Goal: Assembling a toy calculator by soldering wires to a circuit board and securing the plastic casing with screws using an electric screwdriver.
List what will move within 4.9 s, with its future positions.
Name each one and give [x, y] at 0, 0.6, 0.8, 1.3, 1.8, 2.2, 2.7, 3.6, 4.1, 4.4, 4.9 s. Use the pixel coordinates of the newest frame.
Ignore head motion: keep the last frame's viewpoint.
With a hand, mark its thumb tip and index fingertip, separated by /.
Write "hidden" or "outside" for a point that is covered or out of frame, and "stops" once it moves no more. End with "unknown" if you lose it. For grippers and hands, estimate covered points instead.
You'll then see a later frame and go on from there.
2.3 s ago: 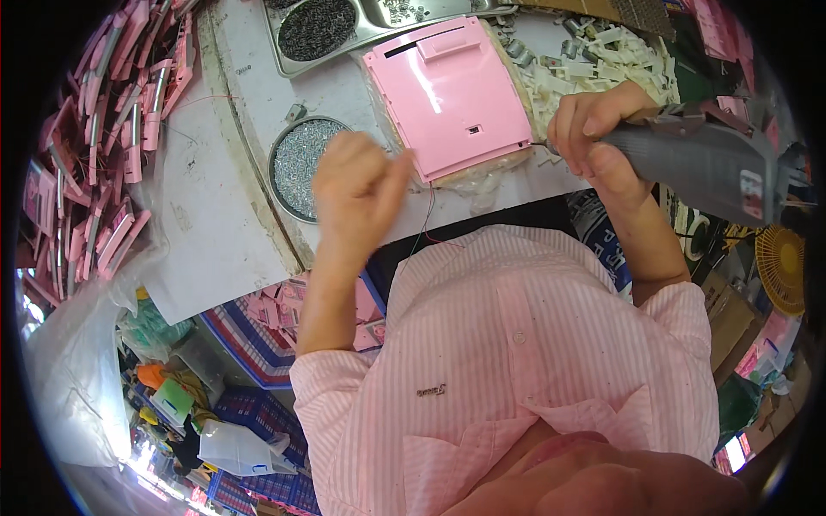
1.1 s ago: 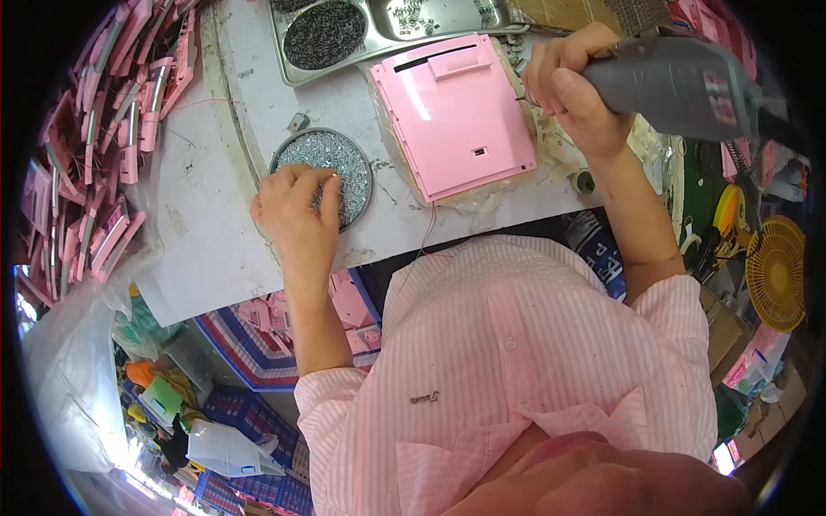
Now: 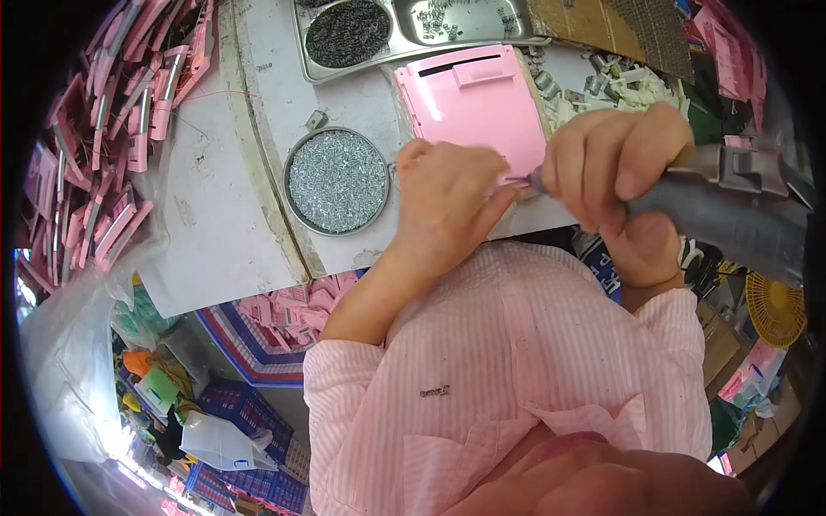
grey electric screwdriver: [710, 213] [631, 6] outside [594, 125] [543, 109] outside outside [471, 47] [517, 143] [514, 221] [489, 273]
left hand: [491, 181]/[486, 164] [331, 159]/[320, 178] [336, 153]/[327, 166] [450, 179]/[441, 164] [455, 182]/[437, 174] [365, 157]/[352, 178] [411, 131]/[404, 124] [352, 150]/[344, 157] [443, 180]/[437, 173] [450, 190]/[440, 189] [390, 175]/[362, 126]
right hand: [673, 218]/[646, 170] [534, 2]/[553, 6] outside [592, 226]/[548, 126] [489, 200]/[482, 113] [396, 3]/outside [410, 37]/[393, 11] [384, 121]/[407, 94] [480, 221]/[468, 145] [471, 265]/[480, 184] [439, 247]/[463, 228]

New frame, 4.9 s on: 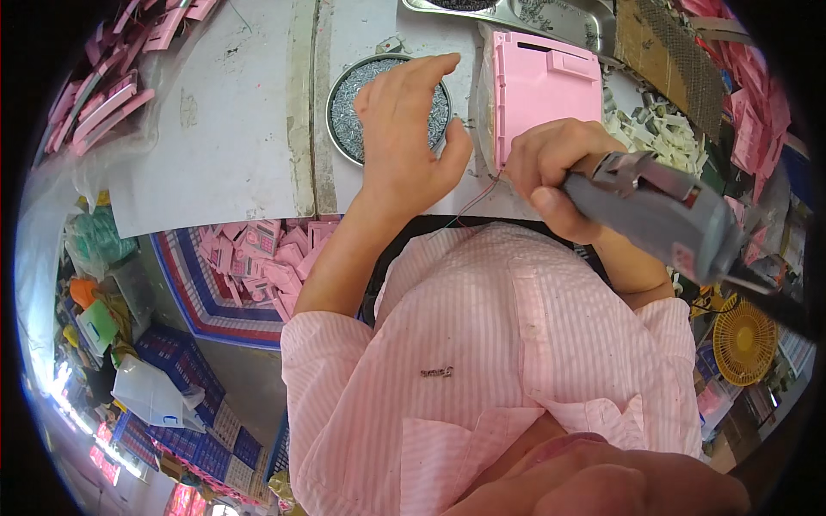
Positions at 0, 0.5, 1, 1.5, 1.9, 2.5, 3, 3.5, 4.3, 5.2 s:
grey electric screwdriver: [645, 213] [776, 274] [760, 202] [738, 120] [628, 24] stops
closed pink toy calculator: [547, 101] [598, 143] hidden hidden hidden hidden hidden hidden hidden hidden
left hand: [455, 123]/[456, 63] [629, 102]/[642, 78] [191, 235]/[165, 230] unknown
right hand: [529, 197]/[554, 185] [792, 350]/[792, 342] [762, 281]/[758, 212] [733, 150]/[741, 88] [548, 101]/[548, 28] [589, 98]/[599, 116] [597, 57]/[605, 69] [603, 62]/[611, 67] [610, 263]/[618, 250] [568, 190]/[560, 164]

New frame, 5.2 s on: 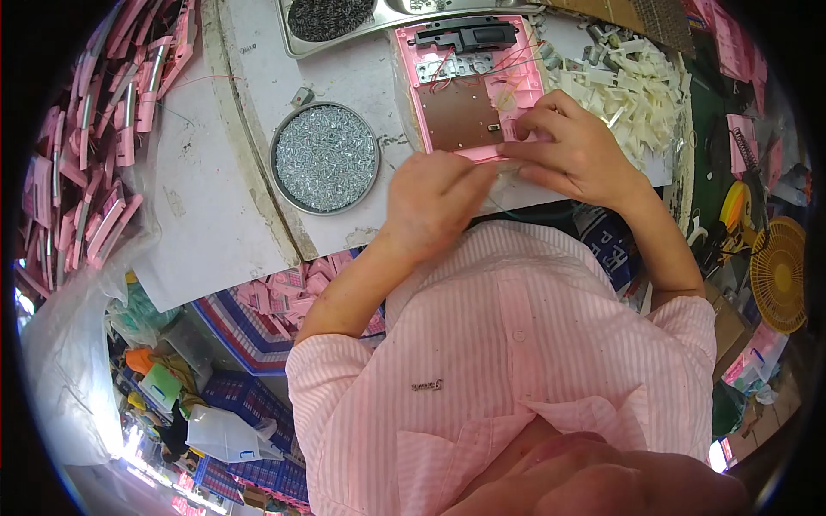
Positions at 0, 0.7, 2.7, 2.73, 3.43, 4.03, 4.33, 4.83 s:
white plastic latch piece: hidden hidden hidden hidden [633, 104] [540, 165] [616, 118] [532, 99]
left hand: [483, 183]/[487, 172] [454, 223]/[451, 212] [440, 180]/[443, 166] [440, 181]/[443, 167] outside [496, 151]/[494, 139] [496, 110]/[480, 98] [490, 133]/[493, 126]
right hand: [527, 170]/[509, 145] [457, 178]/[461, 163] [546, 129]/[546, 106] [560, 117]/[561, 93] [627, 119]/[621, 94] [549, 179]/[545, 161] [613, 140]/[603, 107] [562, 116]/[559, 92]

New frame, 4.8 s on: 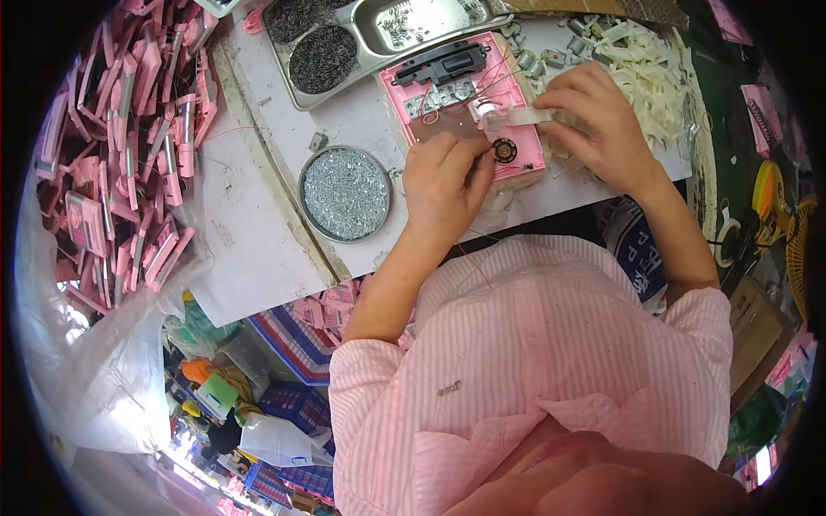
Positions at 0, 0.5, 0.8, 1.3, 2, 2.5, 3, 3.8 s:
small silver motor: hidden hidden hidden hidden [616, 125] [665, 109] [614, 171] [577, 174]
left hand: [487, 154]/[486, 148] [492, 158]/[491, 143] [494, 160]/[494, 145] [496, 160]/[499, 145] [601, 141]/[604, 129] outside [593, 20]/[594, 7] [537, 202]/[528, 164]
right hand: [554, 125]/[545, 102] [524, 126]/[518, 110] [518, 134]/[505, 115] [580, 52]/[572, 37] [620, 125]/[593, 94] [673, 120]/[657, 83] [621, 185]/[611, 158] [578, 197]/[569, 152]

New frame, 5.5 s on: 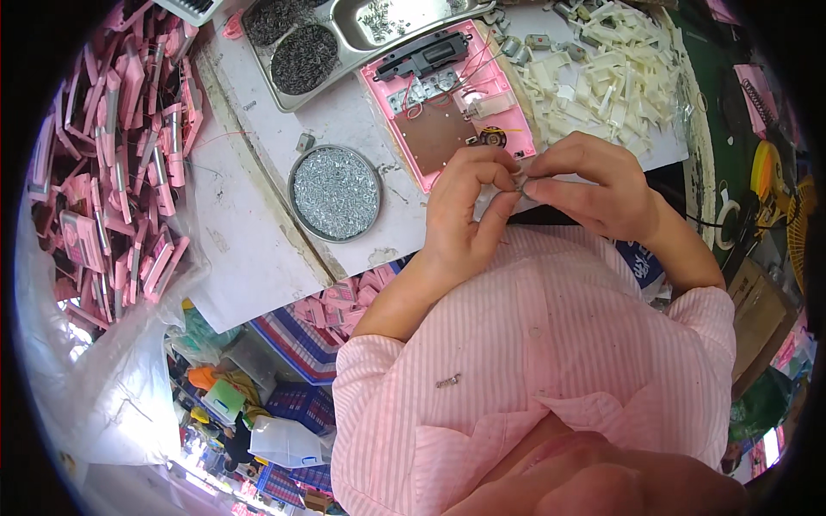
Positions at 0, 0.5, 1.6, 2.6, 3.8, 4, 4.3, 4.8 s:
small silver motor: [523, 182] [564, 111] hidden [480, 72] stops
black soldering iron: hidden hidden hidden hidden [607, 126] [596, 127] [590, 123] [584, 138]
left hand: [515, 198]/[508, 185] [480, 81]/[472, 75] [439, 75]/[435, 65] [480, 107]/[481, 95] [475, 89]/[472, 81] stops
right hand: [545, 199]/[531, 189] [572, 120]/[567, 99] [468, 83]/[461, 64] [517, 109]/[507, 98] [597, 130]/[605, 110] [579, 132]/[587, 111] [574, 129]/[582, 108] [571, 140]/[579, 123]

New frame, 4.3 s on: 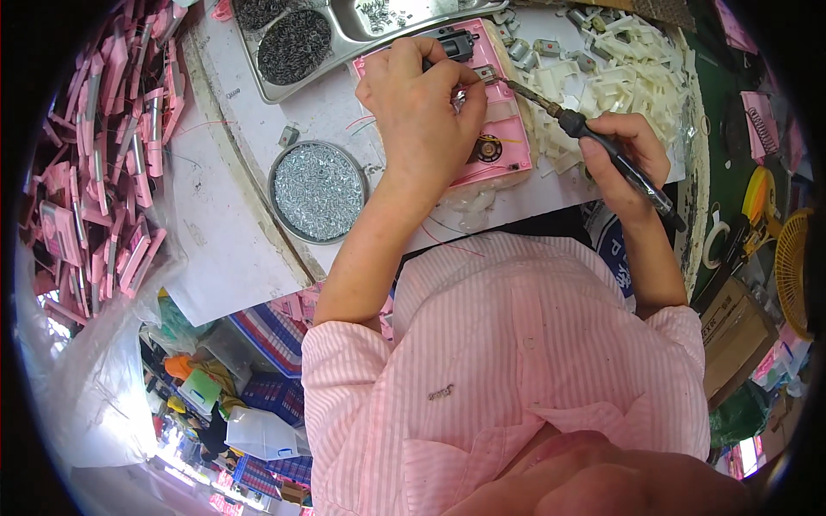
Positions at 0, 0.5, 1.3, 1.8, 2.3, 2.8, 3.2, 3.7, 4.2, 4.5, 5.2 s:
black soldering iron: [595, 139] [587, 154] [592, 145] [584, 134] [594, 138] [583, 134] [605, 136] [623, 117] [477, 54] [487, 65] [564, 113]
left hand: [474, 89]/[470, 82] [474, 89]/[470, 80] [475, 89]/[471, 79] [478, 87]/[470, 82] [477, 85]/[469, 76] [476, 84]/[470, 77] [481, 86]/[470, 74] [423, 97]/[411, 90] [451, 94]/[441, 87] [449, 92]/[442, 87] [432, 81]/[419, 84]
right hand: [578, 143]/[588, 123] [573, 155]/[584, 139] [576, 147]/[592, 128] [564, 136]/[579, 118] [577, 139]/[589, 122] [566, 135]/[577, 118] [588, 137]/[603, 121] [608, 118]/[623, 96] [462, 80]/[456, 27] [476, 86]/[473, 42] [545, 121]/[548, 93]

